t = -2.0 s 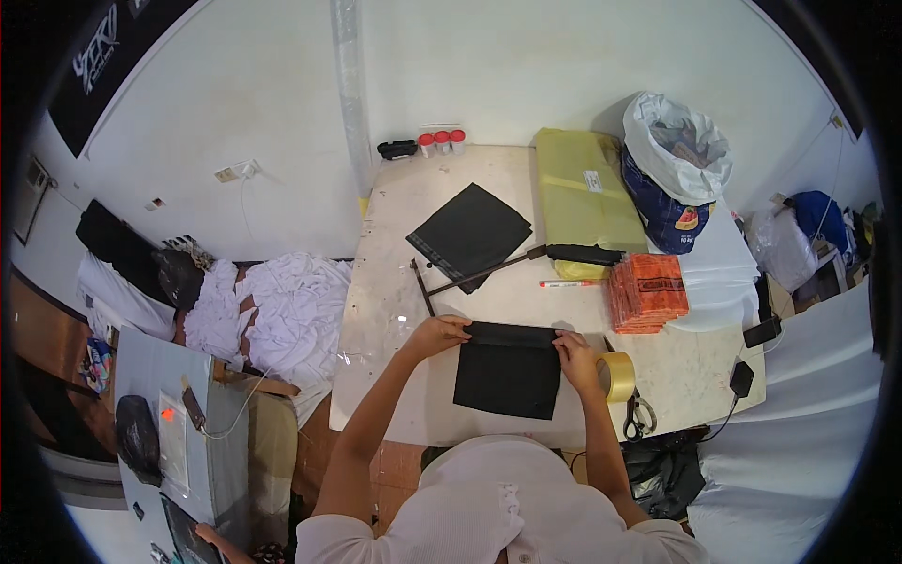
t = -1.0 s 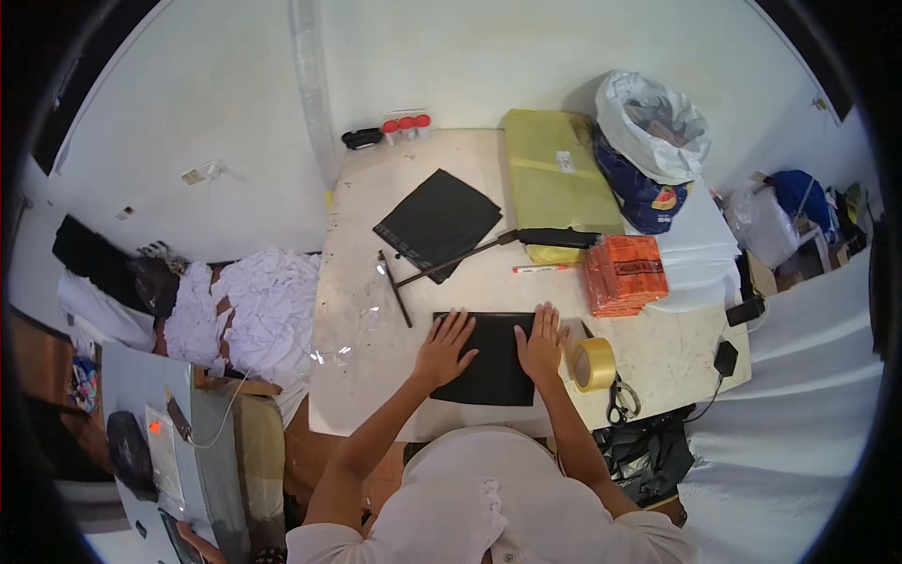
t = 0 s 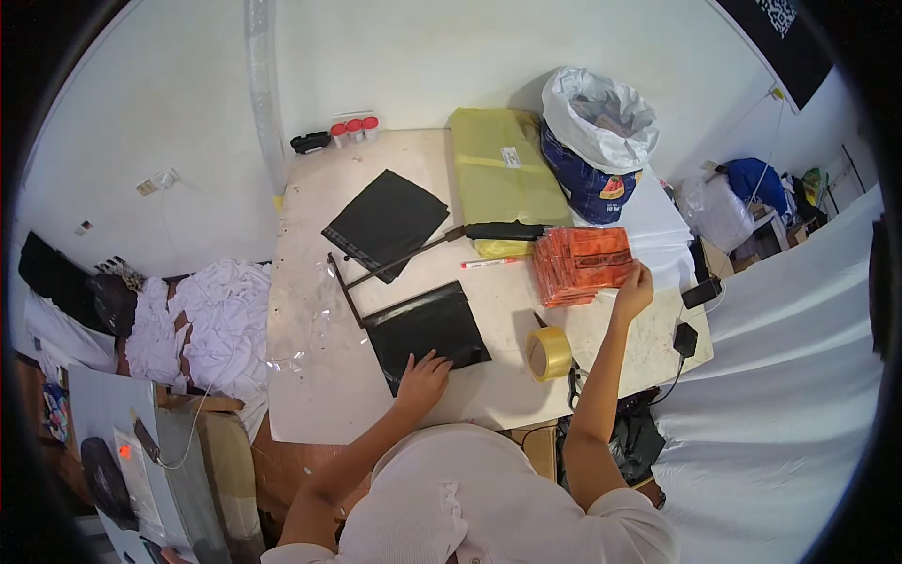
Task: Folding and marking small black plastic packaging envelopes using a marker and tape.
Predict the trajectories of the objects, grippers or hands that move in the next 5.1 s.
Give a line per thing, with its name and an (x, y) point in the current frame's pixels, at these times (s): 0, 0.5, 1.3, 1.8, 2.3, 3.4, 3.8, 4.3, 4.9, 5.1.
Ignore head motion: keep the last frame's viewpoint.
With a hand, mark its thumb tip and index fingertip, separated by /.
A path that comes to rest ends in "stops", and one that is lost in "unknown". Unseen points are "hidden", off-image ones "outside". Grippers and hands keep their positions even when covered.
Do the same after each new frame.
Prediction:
black plastic envelope: (424, 336) (427, 329) (426, 348) (408, 342) (423, 343) (460, 344) (466, 346) (462, 347) (441, 317) (425, 301)
orange plastic packet: (602, 258) (563, 275) (497, 339) (458, 364) hidden hidden hidden hidden hidden hidden
left hand: (445, 376)/(449, 361) (436, 356)/(428, 356) (435, 347)/(425, 352) (439, 353)/(433, 344) (461, 372)/(466, 356) (361, 322)/(382, 317) (381, 336)/(395, 324) (350, 320)/(378, 298) (361, 323)/(389, 306) (350, 329)/(374, 303)
right hand: (635, 260)/(632, 264) (598, 261)/(592, 270) (525, 323)/(527, 329) (477, 357)/(481, 348) (465, 347)/(454, 344) (521, 328)/(504, 319) (526, 328)/(506, 318) (533, 325)/(499, 321) (484, 273)/(474, 254) (538, 270)/(522, 247)

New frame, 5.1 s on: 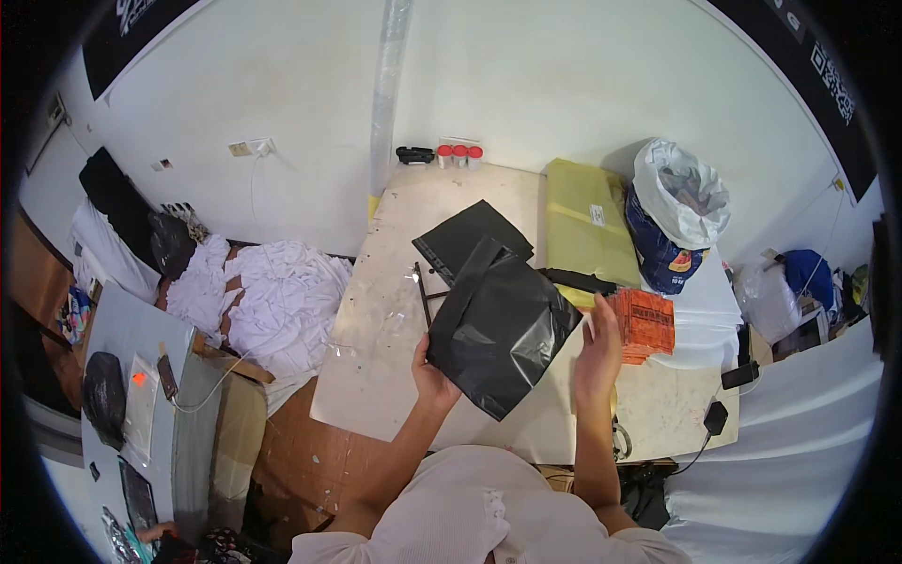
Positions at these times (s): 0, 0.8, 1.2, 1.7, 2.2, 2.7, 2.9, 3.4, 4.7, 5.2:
black plastic envelope: (500, 327) (498, 330) (516, 333) (513, 333) (472, 384) (474, 384) (473, 388) (472, 389) (467, 393) (465, 394)
left hand: (426, 334)/(454, 317) (420, 355)/(450, 339) (482, 353)/(497, 338) (465, 354)/(486, 342) (444, 353)/(452, 364) (450, 355)/(457, 367) (446, 359)/(449, 371) (440, 353)/(432, 360) (424, 373)/(423, 368) (426, 367)/(428, 362)
right hand: (609, 320)/(598, 298) (547, 319)/(540, 319) (601, 328)/(603, 296) (571, 360)/(560, 345) (528, 365)/(510, 363) (527, 373)/(525, 378) (521, 374)/(524, 379) (521, 361)/(522, 363) (524, 387)/(522, 381) (521, 395)/(517, 387)

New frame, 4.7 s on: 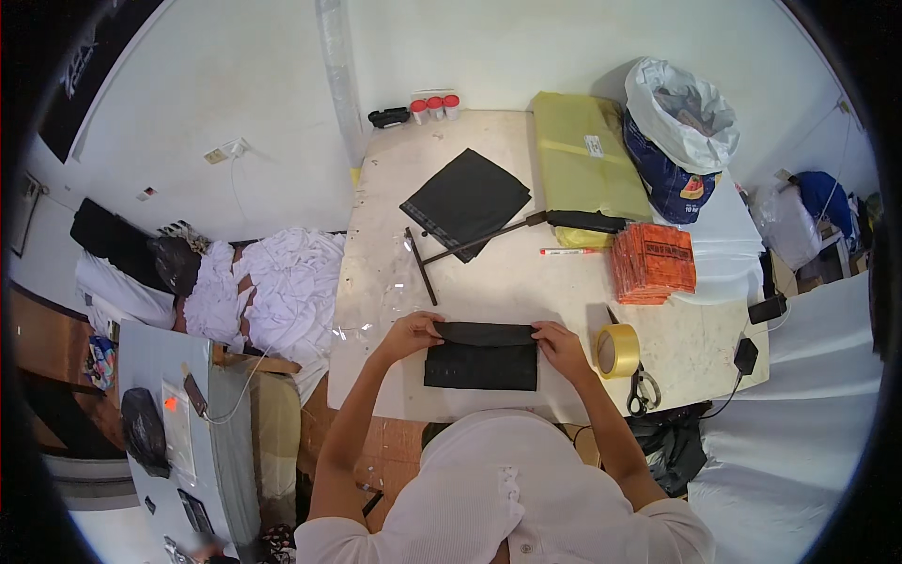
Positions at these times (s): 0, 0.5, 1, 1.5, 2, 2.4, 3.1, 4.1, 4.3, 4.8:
metal T-handle wrench: (476, 241) (476, 241) (476, 241) (476, 243) (485, 239) (490, 223) (519, 241) (513, 253) stops
stack of black envelopes: (467, 203) (467, 203) (467, 203) (467, 203) (470, 196) (449, 197) (436, 198) stops
roll of packing tape: (616, 350) (616, 350) (616, 350) (616, 350) (616, 350) (616, 350) (616, 350) (616, 350) (618, 348) (598, 375)
left hand: (436, 340)/(433, 336) (434, 335)/(436, 330) (511, 375)/(510, 341) (515, 374)/(512, 341) (509, 376)/(508, 344) (515, 374)/(513, 342) (532, 359)/(527, 333) (536, 358)/(531, 329) (558, 363)/(557, 331) (572, 350)/(578, 343)
right hand: (541, 341)/(538, 336) (539, 350)/(533, 342) (544, 351)/(537, 343) (461, 245)/(459, 266) (445, 247)/(443, 262) (474, 240)/(470, 251) (513, 276)/(519, 278) (663, 326)/(654, 319) (612, 367)/(618, 353) (585, 394)/(597, 378)

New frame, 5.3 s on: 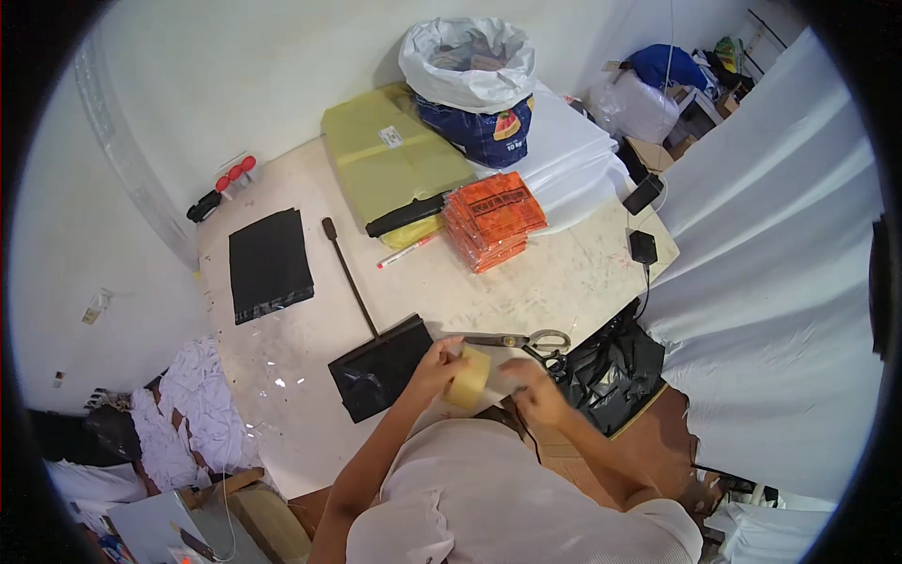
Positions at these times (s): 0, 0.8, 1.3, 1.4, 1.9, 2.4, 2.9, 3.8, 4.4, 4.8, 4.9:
roll of packing tape: (468, 379) (464, 391) (472, 384) (477, 380) (485, 378) (482, 376) (485, 369) (491, 366) (481, 351) (478, 363) (479, 362)
large scissors: (513, 340) (518, 343) (527, 340) (527, 344) (523, 321) (517, 364) (560, 333) (537, 362) (594, 333) (559, 341) (559, 336)
left hand: (467, 356)/(460, 342) (458, 374)/(456, 357) (472, 353)/(482, 350) (473, 350)/(482, 350) (480, 352)/(484, 349) (405, 268)/(417, 268) (456, 253)/(465, 231) (447, 231)/(453, 214) (497, 227)/(505, 202) stops
right hand: (518, 392)/(505, 373) (565, 367)/(556, 345) (564, 379)/(568, 345) (563, 387)/(566, 353) (513, 377)/(527, 369) (499, 405)/(516, 392) (540, 376)/(552, 351) (499, 382)/(517, 379) (577, 369)/(603, 350) (570, 378)/(587, 342) (572, 372)/(588, 337)

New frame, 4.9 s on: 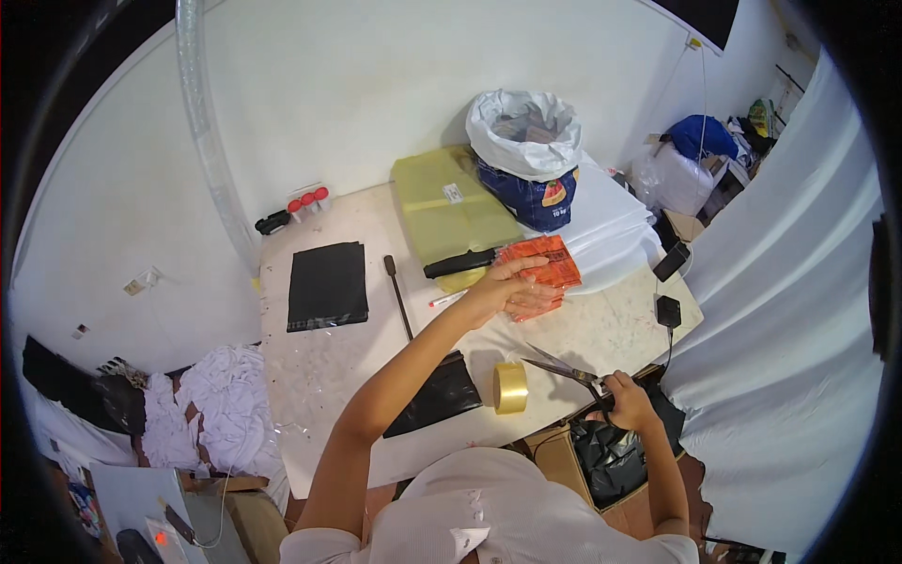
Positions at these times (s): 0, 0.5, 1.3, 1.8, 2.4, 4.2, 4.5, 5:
roll of packing tape: (510, 388) (510, 377) (509, 372) (508, 373) (524, 340) stops
large scissors: (582, 376) (604, 371) (576, 354) (574, 356) (578, 369) (569, 363) stops
strip of clear tape: hidden hidden hidden hidden (506, 270) (385, 425) (413, 409) (437, 394)
left hand: (535, 278)/(545, 261) (540, 273)/(552, 258) (540, 268)/(552, 257) (540, 268)/(554, 257) (485, 239)/(514, 242) (350, 447)/(373, 402) (373, 438)/(383, 418) (403, 423)/(410, 405)
right hand: (592, 418)/(609, 387) (618, 411)/(631, 378) (594, 392)/(604, 360) (593, 386)/(602, 362) (579, 400)/(597, 389) (419, 405)/(400, 408) (445, 388)/(440, 386) (477, 377)/(480, 346)

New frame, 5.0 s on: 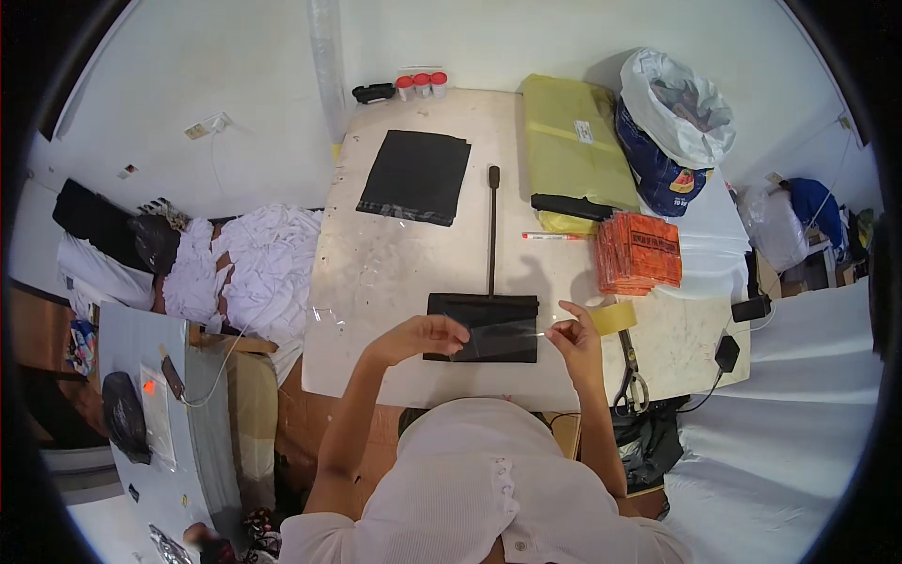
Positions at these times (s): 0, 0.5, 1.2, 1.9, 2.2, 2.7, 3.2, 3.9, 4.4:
black plastic envelope: (482, 329) (482, 329) (482, 329) (482, 329) (482, 329) (478, 327) (492, 333) (488, 328) (491, 345)
metal T-handle wrench: (492, 237) (492, 237) (492, 237) (492, 237) (492, 237) (492, 237) (496, 205) stops
strip of clear tape: (500, 336) (497, 325) (494, 320) (492, 322) (483, 320) (482, 317) (498, 330) (496, 327) (498, 344)
left hand: (453, 352)/(466, 335) (458, 322)/(440, 293) (455, 315)/(442, 302) (456, 327)/(458, 317) (502, 344)/(502, 316) (481, 334)/(473, 310) (483, 360)/(504, 343) (471, 317)/(469, 307) (485, 333)/(485, 335)
right hand: (546, 333)/(561, 303) (536, 326)/(554, 320) (537, 321)/(543, 323) (538, 328)/(545, 314) (507, 343)/(515, 314) (516, 298)/(534, 277) (499, 246)/(502, 229) (517, 319)/(521, 310) (507, 337)/(501, 329)

